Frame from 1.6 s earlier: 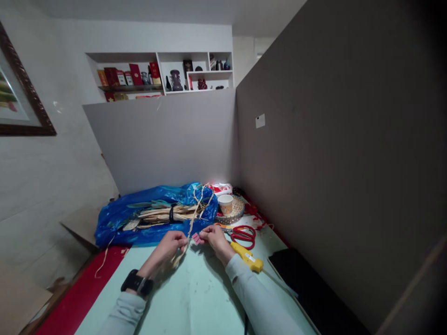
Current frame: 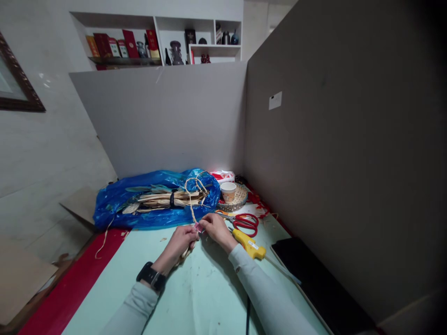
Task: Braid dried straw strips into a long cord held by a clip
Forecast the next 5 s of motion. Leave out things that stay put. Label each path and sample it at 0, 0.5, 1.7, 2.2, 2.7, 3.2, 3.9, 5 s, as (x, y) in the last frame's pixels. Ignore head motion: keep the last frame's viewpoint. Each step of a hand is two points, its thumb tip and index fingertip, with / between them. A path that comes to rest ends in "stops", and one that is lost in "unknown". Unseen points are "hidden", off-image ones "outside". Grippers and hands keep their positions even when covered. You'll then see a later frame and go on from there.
pink binder clip: (197, 227) (196, 233) (198, 251) (193, 244) (192, 244) (191, 240) (197, 240) (194, 234)
braided straw cord: (194, 221) (192, 229) (195, 240) (190, 235) (192, 233) (194, 228) (188, 233) (191, 226)
left hand: (202, 230)/(202, 230) (201, 245)/(196, 249) (195, 260)/(194, 266) (193, 255)/(188, 260) (191, 251)/(185, 256) (188, 247)/(185, 253) (194, 250)/(193, 255) (190, 243)/(189, 250)
right hand: (199, 218)/(200, 217) (197, 230)/(197, 242) (202, 249)/(204, 247) (200, 230)/(206, 235) (204, 243)/(197, 243) (204, 236)/(203, 238) (197, 229)/(197, 232) (217, 225)/(209, 223)

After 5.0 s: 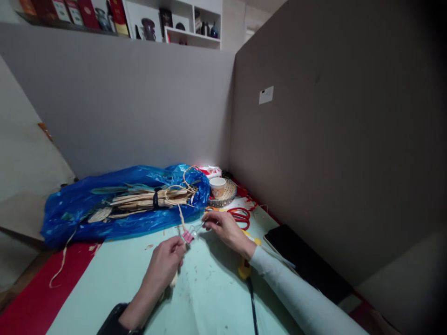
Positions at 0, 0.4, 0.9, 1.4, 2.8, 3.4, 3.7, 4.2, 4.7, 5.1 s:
pink binder clip: (188, 236) (180, 232) (185, 234) (183, 236) (184, 228) (191, 227) (190, 228) (191, 230) (189, 230) (186, 229)
braided straw cord: (184, 228) (175, 223) (180, 225) (180, 226) (178, 221) (184, 219) (184, 221) (184, 222) (179, 225) (178, 224)
left hand: (184, 247)/(183, 255) (181, 241)/(179, 249) (185, 242)/(183, 252) (177, 244)/(178, 253) (182, 238)/(185, 243) (194, 230)/(191, 237) (194, 233)/(191, 239) (191, 234)/(190, 245) (185, 238)/(188, 243) (183, 238)/(187, 240)
right hand: (212, 223)/(203, 223) (217, 265)/(206, 254) (192, 223)/(184, 232) (193, 228)/(192, 229) (192, 218)/(190, 217) (194, 224)/(195, 217) (195, 226)/(197, 223) (201, 221)/(199, 228) (193, 221)/(191, 224) (190, 218)/(190, 221)

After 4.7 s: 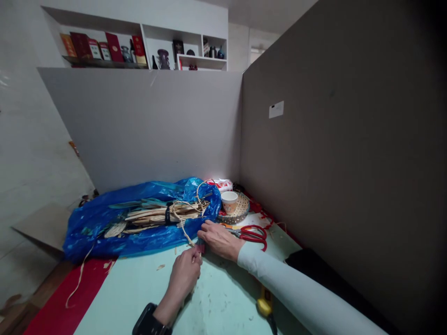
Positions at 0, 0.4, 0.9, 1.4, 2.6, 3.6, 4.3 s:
braided straw cord: (191, 242) (189, 241) (192, 240) (195, 241) (196, 241) (205, 258) (208, 257)
left hand: (196, 257)/(200, 263) (194, 256)/(199, 260) (202, 250)/(201, 262) (201, 256)/(202, 263) (209, 250)/(207, 253) (210, 259)/(212, 266) (209, 267)/(209, 276)
right hand: (204, 238)/(203, 241) (201, 234)/(202, 238) (207, 230)/(207, 233) (210, 236)/(207, 238) (205, 236)/(205, 231) (213, 266)/(208, 269) (214, 259)/(209, 272)

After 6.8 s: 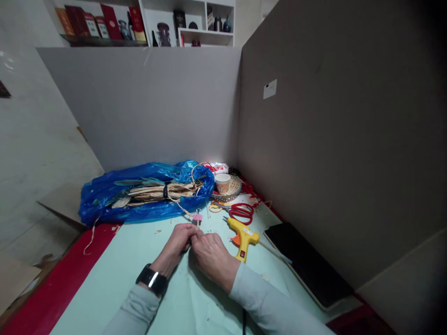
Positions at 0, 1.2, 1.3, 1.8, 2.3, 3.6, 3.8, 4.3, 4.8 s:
left hand: (200, 226)/(202, 226) (205, 247)/(212, 244) (205, 246)/(211, 245) (208, 227)/(208, 233) (202, 227)/(202, 226) (196, 233)/(197, 242) (198, 241)/(202, 249) (203, 251)/(209, 250) (206, 232)/(202, 238)

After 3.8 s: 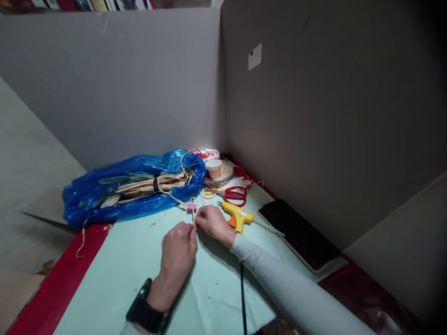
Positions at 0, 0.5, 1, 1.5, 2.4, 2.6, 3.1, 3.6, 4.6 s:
left hand: (193, 229)/(198, 235) (199, 238)/(205, 235) (200, 219)/(197, 225) (197, 219)/(193, 229) (197, 222)/(195, 225) (197, 223)/(193, 224) (192, 224)/(194, 229) (198, 223)/(195, 231) (195, 224)/(189, 230)
right hand: (200, 220)/(195, 225) (197, 221)/(193, 227) (198, 219)/(194, 224) (200, 222)/(203, 228) (195, 219)/(196, 231) (194, 218)/(196, 232) (199, 221)/(195, 229) (196, 220)/(193, 228) (195, 235)/(192, 235)

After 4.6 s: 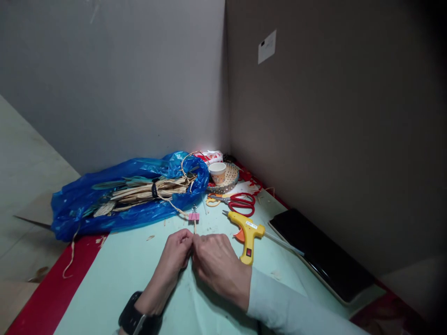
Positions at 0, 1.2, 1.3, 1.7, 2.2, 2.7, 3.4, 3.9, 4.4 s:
loose straw strip: (267, 189) (267, 189) (267, 189) (267, 189) (267, 189) (267, 189) (253, 178) (243, 169) (208, 175)
left hand: (198, 239)/(192, 247) (199, 248)/(203, 254) (200, 252)/(206, 257) (197, 234)/(195, 240) (202, 236)/(196, 243) (199, 238)/(193, 246) (198, 234)/(193, 247) (199, 234)/(195, 246) (196, 241)/(197, 247)
right hand: (200, 253)/(196, 252) (201, 239)/(199, 249) (200, 238)/(196, 248) (199, 238)/(196, 249) (201, 239)/(201, 241) (199, 245)/(197, 244) unknown

